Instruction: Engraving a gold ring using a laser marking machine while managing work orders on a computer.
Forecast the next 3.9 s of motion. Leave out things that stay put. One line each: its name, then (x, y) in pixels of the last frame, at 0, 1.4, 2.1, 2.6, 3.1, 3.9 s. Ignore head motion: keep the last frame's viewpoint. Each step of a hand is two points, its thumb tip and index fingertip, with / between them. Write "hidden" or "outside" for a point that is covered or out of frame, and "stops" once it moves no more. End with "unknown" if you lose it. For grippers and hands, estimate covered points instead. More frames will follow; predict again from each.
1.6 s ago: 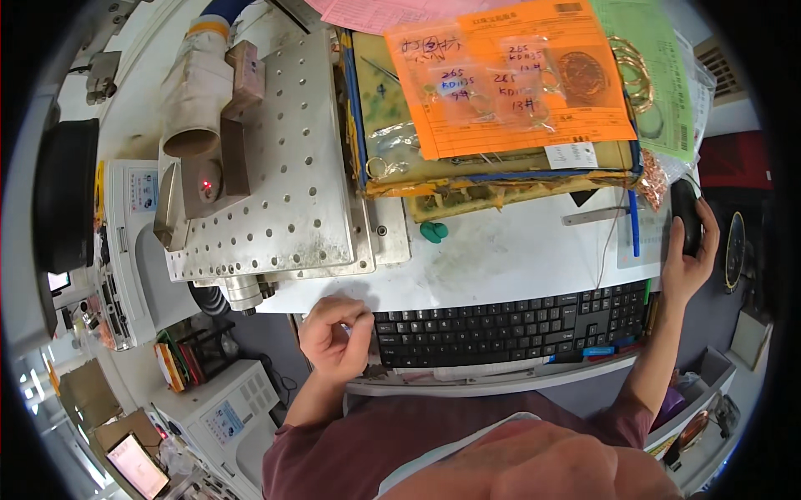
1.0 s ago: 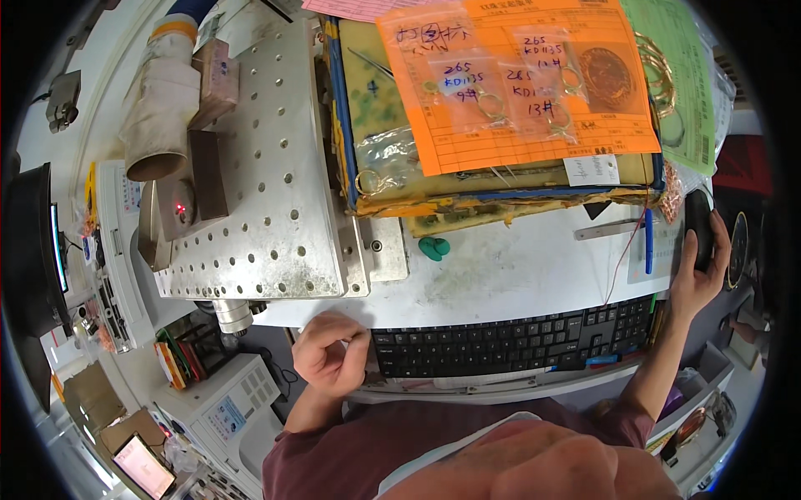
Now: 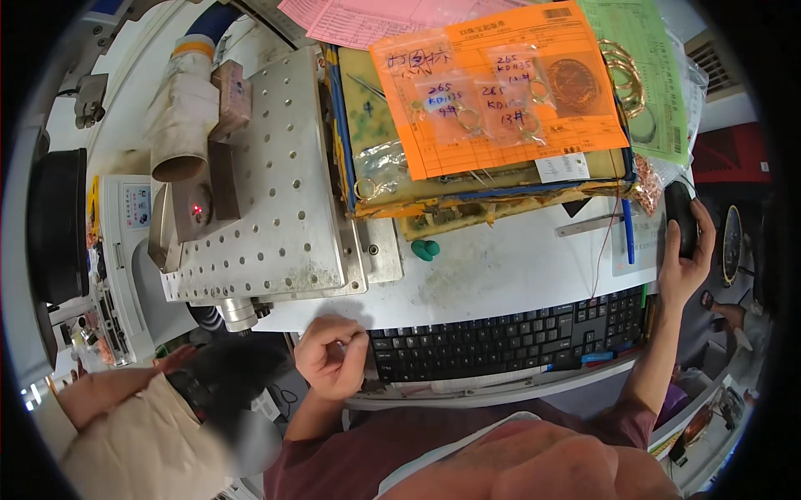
left hand: (359, 336)/(351, 327) (366, 320)/(359, 312) (358, 332)/(351, 322) (341, 326)/(328, 312) unknown

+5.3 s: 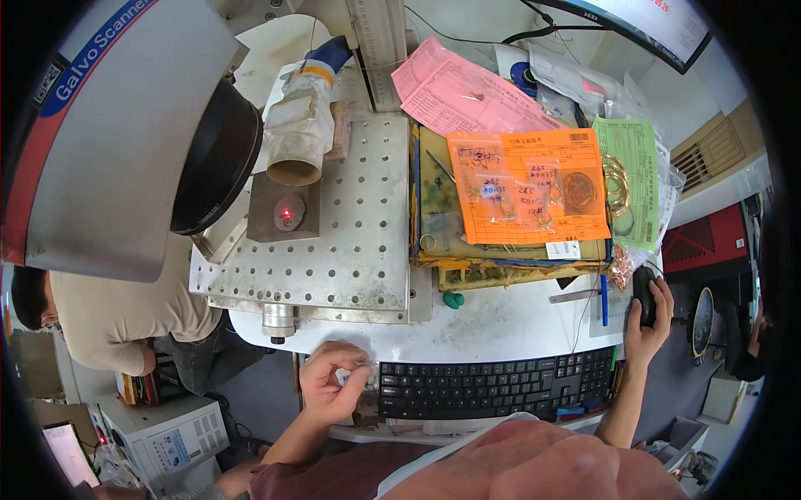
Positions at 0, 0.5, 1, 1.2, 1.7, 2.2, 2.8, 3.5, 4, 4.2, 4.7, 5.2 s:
left hand: (362, 369)/(360, 357) (360, 369)/(357, 359) (341, 362)/(341, 351) (341, 360)/(339, 347) (341, 358)/(337, 345) (341, 358)/(337, 345) (349, 361)/(346, 350) (363, 362)/(360, 352) (362, 364)/(360, 353) stops
right hand: (642, 302)/(653, 283) (640, 302)/(651, 283) (641, 295)/(658, 278) (641, 295)/(659, 277) (631, 249)/(639, 246) (638, 245)/(642, 233) (640, 300)/(660, 279) (644, 302)/(655, 281) stops

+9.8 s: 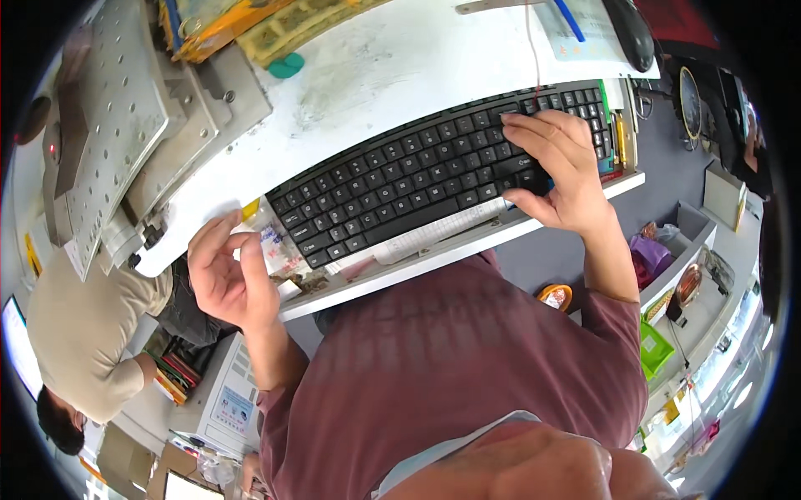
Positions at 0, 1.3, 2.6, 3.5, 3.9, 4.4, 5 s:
black computer mouse: (630, 32) (630, 32) (630, 32) (625, 23) (624, 22) (627, 23) (622, 14)
left hand: (246, 238)/(220, 221) (285, 227)/(258, 212) (262, 237)/(238, 217) (279, 227)/(252, 212) (280, 226)/(252, 211) (282, 227)/(255, 214) (273, 226)/(248, 211)
right hand: (508, 188)/(514, 132) (472, 232)/(478, 184) (630, 47)/(658, 39) (622, 36)/(633, 10) (622, 34)/(631, 10) (624, 35)/(633, 13) (613, 24)/outside

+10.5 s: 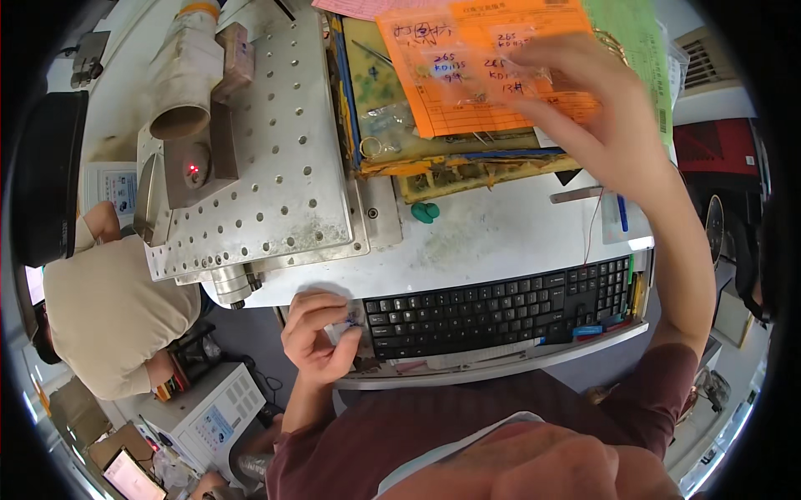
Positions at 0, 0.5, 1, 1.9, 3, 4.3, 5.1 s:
clear ring bag marked 11#: (513, 44) (525, 50) (537, 57) (543, 95) (502, 136) (455, 216) (503, 248)
clear ring bag marked 13#: (511, 80) (511, 80) (528, 98) (514, 105) (548, 114) (558, 135) (601, 246)
left hand: (358, 327)/(342, 312) (357, 328)/(343, 314) (355, 336)/(344, 325) (372, 320)/(363, 312) (441, 321)/(398, 218) (482, 296)/(482, 238) (516, 330)/(539, 277)
right hand: (539, 102)/(528, 58) (462, 99)/(471, 57) (524, 74)/(496, 46) (532, 106)/(503, 60) (552, 150)/(518, 87) (595, 143)/(583, 138) (646, 260)/(635, 236)

